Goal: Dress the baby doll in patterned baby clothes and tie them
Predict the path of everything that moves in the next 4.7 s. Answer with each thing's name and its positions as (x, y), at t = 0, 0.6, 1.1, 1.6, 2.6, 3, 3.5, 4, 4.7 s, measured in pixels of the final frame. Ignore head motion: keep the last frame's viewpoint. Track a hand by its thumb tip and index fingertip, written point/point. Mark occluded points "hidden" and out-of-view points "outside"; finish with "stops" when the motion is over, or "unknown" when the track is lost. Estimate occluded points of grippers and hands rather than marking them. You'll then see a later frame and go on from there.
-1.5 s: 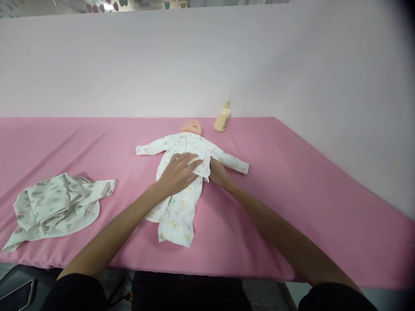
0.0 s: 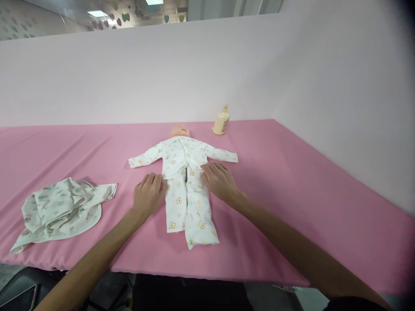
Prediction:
white bear-print baby shirt: (183, 155) (183, 155) (183, 160) stops
left hand: (161, 181)/(162, 181) (179, 177)/(180, 178) (170, 136)/(176, 134) (177, 139)/(179, 143) (177, 139)/(181, 139) (175, 139)/(177, 139) (177, 142)/(179, 144) (177, 146)/(178, 148) (178, 145)/(181, 149)
right hand: (207, 171)/(200, 172) (196, 177)/(197, 182) (179, 138)/(183, 139) (181, 137)/(179, 138) (185, 140)/(187, 141) (190, 135)/(194, 136) (187, 145)/(190, 146) (185, 147)/(186, 147) (185, 146)/(189, 147)

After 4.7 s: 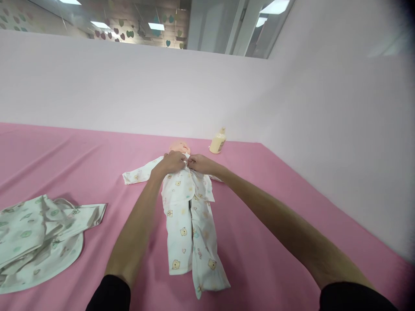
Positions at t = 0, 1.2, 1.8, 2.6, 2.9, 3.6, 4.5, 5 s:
baby doll with white body: (180, 148) (180, 148) (180, 148) (180, 148) (180, 148) (176, 164) (178, 167) (181, 161)
white bear-print baby shirt: (185, 181) (187, 182) (188, 182) (182, 178) (208, 176) (159, 177) (157, 180) (154, 182)
left hand: (182, 164)/(185, 168) (184, 175)/(183, 177) (189, 172)/(189, 175) (170, 163)/(168, 165) (141, 163)/(139, 162) (167, 155)/(164, 160) (153, 166)/(150, 167) (152, 163)/(150, 165)
right hand: (189, 166)/(193, 167) (194, 174)/(196, 177) (195, 174)/(201, 178) (207, 165)/(211, 169) (234, 173)/(239, 175) (178, 161)/(176, 159) (164, 170)/(160, 160) (160, 170)/(155, 164)

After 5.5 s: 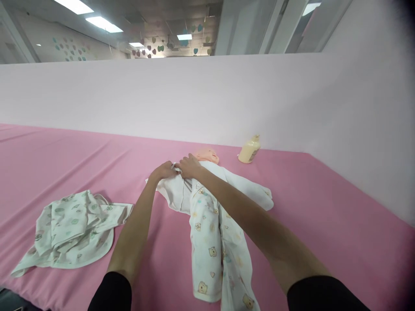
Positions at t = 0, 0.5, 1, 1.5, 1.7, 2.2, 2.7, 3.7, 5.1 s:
baby doll with white body: (207, 168) (206, 175) (205, 176) (207, 171) (207, 171) (208, 171) (206, 171) (222, 173) (208, 165)
white bear-print baby shirt: (179, 191) (177, 193) (178, 194) (176, 196) (176, 196) (175, 194) (175, 194) (236, 190) (236, 186)
left hand: (179, 174)/(175, 173) (161, 177)/(160, 175) (170, 176)/(171, 165) (175, 182)/(171, 179) (172, 183)/(168, 180) (164, 181)/(162, 181) (168, 181)/(161, 179) (223, 165)/(220, 165) (228, 177)/(228, 169)
right hand: (179, 172)/(178, 168) (183, 175)/(183, 168) (186, 173)/(186, 165) (173, 175)/(173, 171) (172, 175)/(171, 173) (176, 171)/(172, 169) (171, 170)/(168, 165) (259, 182)/(264, 188) (264, 174)/(266, 173)

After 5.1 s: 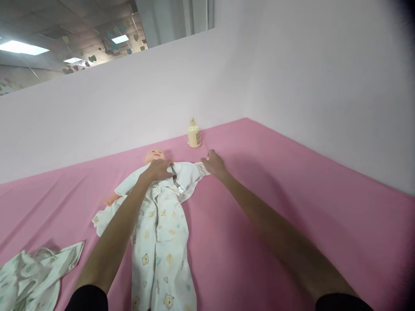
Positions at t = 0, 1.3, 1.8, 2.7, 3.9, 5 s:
baby doll with white body: (150, 170) (148, 170) (148, 174) (146, 176) stops
white bear-print baby shirt: (186, 178) (183, 178) (187, 184) (187, 183) (188, 187) (189, 187)
left hand: (171, 175)/(172, 165) (169, 177)/(171, 169) (178, 177)/(182, 171) (172, 173)/(177, 169) (179, 172)/(180, 171) (185, 170)/(182, 164)
right hand: (202, 158)/(205, 156) (199, 163)/(196, 161) (188, 166)/(196, 166) (207, 171)/(213, 169) (205, 178)/(213, 176) (198, 174)/(204, 173)

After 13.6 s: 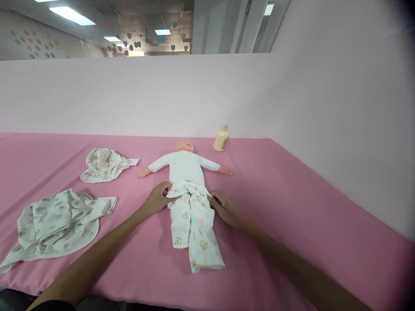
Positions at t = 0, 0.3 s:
left hand: (180, 197)/(172, 194) (180, 241)/(173, 190)

